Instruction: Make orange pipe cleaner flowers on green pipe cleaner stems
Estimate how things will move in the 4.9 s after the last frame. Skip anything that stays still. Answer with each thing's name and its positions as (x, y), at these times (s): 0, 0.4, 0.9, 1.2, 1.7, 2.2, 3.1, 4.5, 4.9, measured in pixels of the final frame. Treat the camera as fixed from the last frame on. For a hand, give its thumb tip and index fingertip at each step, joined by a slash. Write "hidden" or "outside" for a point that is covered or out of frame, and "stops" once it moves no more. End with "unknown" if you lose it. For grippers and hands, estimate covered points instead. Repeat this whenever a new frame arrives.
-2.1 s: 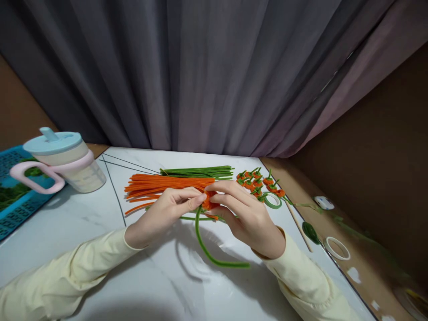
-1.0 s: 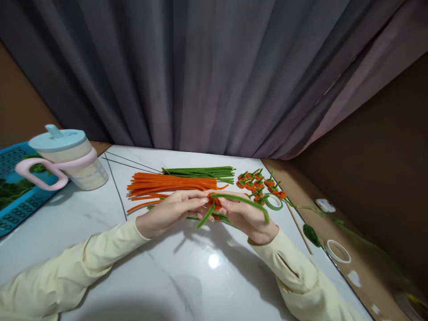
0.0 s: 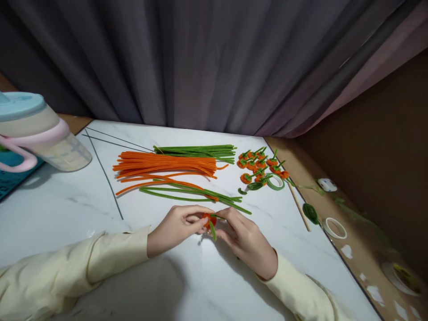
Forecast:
orange pipe cleaner flower with green stem: (210, 220) (206, 231) (208, 232) (209, 230) (211, 226) (208, 225) (209, 231) (209, 242) (208, 241)
left hand: (211, 220)/(215, 215) (211, 222)/(216, 219) (213, 224)/(218, 225) (210, 225)/(219, 228) (213, 226)/(223, 222) (213, 236)/(220, 217) (212, 229)/(218, 233) (214, 237)/(218, 246) (213, 237)/(215, 246)
right hand: (216, 229)/(214, 220) (218, 228)/(211, 226) (219, 230)/(209, 230) (221, 234)/(208, 235) (217, 223)/(217, 227) (223, 225)/(218, 219) (231, 240)/(226, 237) (218, 242)/(215, 249) (213, 242)/(218, 258)

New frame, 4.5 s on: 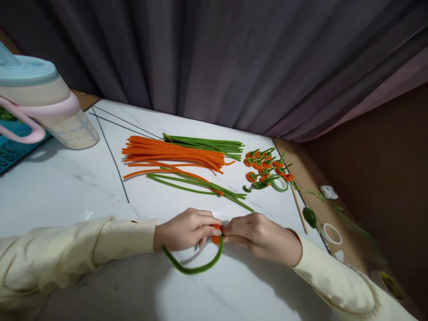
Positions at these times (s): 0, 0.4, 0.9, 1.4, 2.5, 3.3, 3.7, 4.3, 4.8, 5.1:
orange pipe cleaner flower with green stem: (217, 234) (215, 233) (214, 232) (217, 230) (215, 232) (217, 235) (218, 245) (218, 234) (219, 228) (217, 225)
left hand: (222, 230)/(224, 238) (222, 230)/(221, 238) (217, 229)/(223, 240) (218, 231)/(218, 240) (216, 234)/(222, 240) (226, 240)/(223, 244) (226, 250)/(219, 255) (221, 239)/(223, 243) (222, 232)/(228, 223) (220, 229)/(227, 226)
right hand: (227, 235)/(222, 242) (221, 235)/(224, 250) (226, 238)/(222, 246) (223, 233)/(229, 244) (222, 238)/(224, 252) (238, 234)/(224, 230) (236, 238)/(224, 245) (223, 233)/(229, 248) (234, 238)/(228, 243) (241, 239)/(245, 268)

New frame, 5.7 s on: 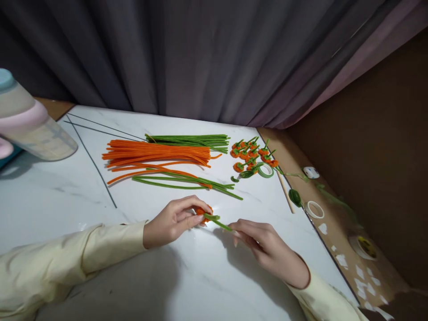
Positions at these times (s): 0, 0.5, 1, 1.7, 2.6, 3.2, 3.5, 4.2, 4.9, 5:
orange pipe cleaner flower with green stem: (203, 214) (203, 212) (209, 229) (210, 224) (209, 224) (212, 222) (213, 219) (216, 222) (216, 226) (217, 227)
left hand: (203, 216)/(212, 214) (204, 215)/(207, 214) (206, 235)/(211, 219) (208, 223)/(211, 224) (216, 220)/(209, 224) (217, 219)/(212, 224) (203, 220)/(213, 218) (210, 228)/(219, 215) (207, 231)/(217, 222) (207, 232)/(217, 223)
right hand: (236, 233)/(228, 242) (236, 231)/(235, 246) (222, 228)/(212, 227) (214, 234)/(211, 232) (222, 233)/(214, 226) (217, 221)/(216, 223) (223, 222)/(214, 211) (224, 231)/(220, 221) (225, 235)/(217, 229) (223, 237)/(217, 228)

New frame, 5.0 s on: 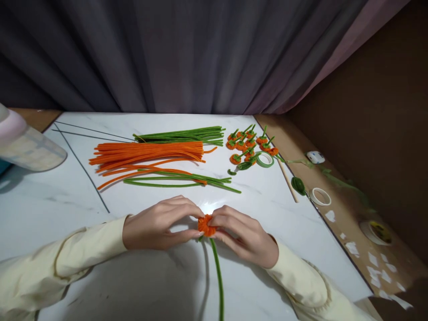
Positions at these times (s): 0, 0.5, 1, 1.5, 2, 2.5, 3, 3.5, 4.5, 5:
orange pipe cleaner flower with green stem: (207, 226) (206, 231) (205, 230) (207, 225) (209, 225) (211, 215) (210, 215) (207, 215) (207, 216) (206, 218)
left hand: (197, 232)/(206, 222) (197, 237)/(205, 231) (196, 235)/(205, 236) (194, 232)/(206, 228) (197, 232)/(209, 224) (199, 224)/(208, 214) (198, 218)/(206, 213) (195, 217)/(203, 210) (196, 218)/(203, 214) (196, 220)/(205, 219)
right hand: (215, 236)/(206, 227) (213, 244)/(206, 233) (217, 240)/(206, 239) (216, 242)/(211, 219) (219, 240)/(214, 221) (222, 229)/(220, 222) (221, 228)/(220, 220) (222, 221)/(217, 214) (218, 221)/(212, 216) (216, 222)/(211, 220)

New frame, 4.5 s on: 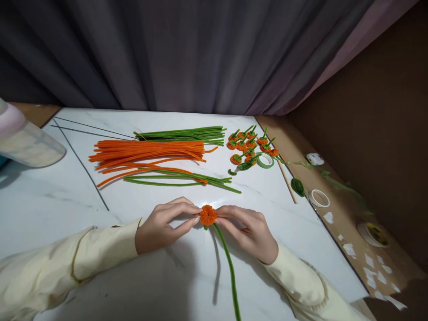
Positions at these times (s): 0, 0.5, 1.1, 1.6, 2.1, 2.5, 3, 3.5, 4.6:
orange pipe cleaner flower with green stem: (208, 216) (207, 218) (209, 216) (207, 214) (205, 217) (205, 223) (201, 231) (203, 229) (203, 225)
left hand: (196, 218)/(204, 214) (197, 220)/(206, 219) (195, 216)/(201, 211) (196, 215)/(203, 214) (196, 217)/(202, 219) (198, 238)/(207, 224) (195, 237)/(202, 240) (197, 239)/(200, 240) (198, 233)/(205, 223)
right hand: (219, 221)/(213, 216) (217, 222)/(212, 220) (221, 222)/(215, 223) (218, 221)/(213, 222) (217, 222)/(211, 222) (217, 225)/(213, 228) (212, 231)/(210, 235) (213, 231)/(210, 235) (217, 231)/(209, 233)

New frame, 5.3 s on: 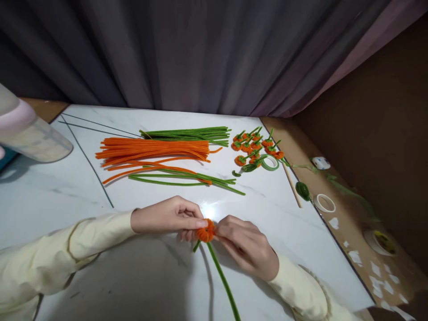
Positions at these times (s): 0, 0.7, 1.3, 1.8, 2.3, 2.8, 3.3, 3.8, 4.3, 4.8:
orange pipe cleaner flower with green stem: (205, 230) (210, 225) (212, 232) (214, 222) (214, 222) (244, 168) (235, 164) (231, 164) (230, 167) (240, 174)
left hand: (209, 224)/(202, 233) (205, 231)/(219, 219) (197, 231)/(230, 220) (205, 228)/(226, 201) (213, 223)/(217, 201) (239, 176)/(252, 161) (223, 170)/(235, 160) (230, 170)/(239, 164) (231, 171)/(240, 165) (231, 179)/(245, 174)
right hand: (223, 238)/(211, 238) (217, 247)/(220, 220) (225, 235)/(220, 250) (218, 239)/(220, 212) (221, 226)/(214, 217) (263, 175)/(264, 162) (252, 171)/(242, 163) (257, 168)/(240, 162) (258, 174)/(240, 169) (261, 171)/(247, 177)

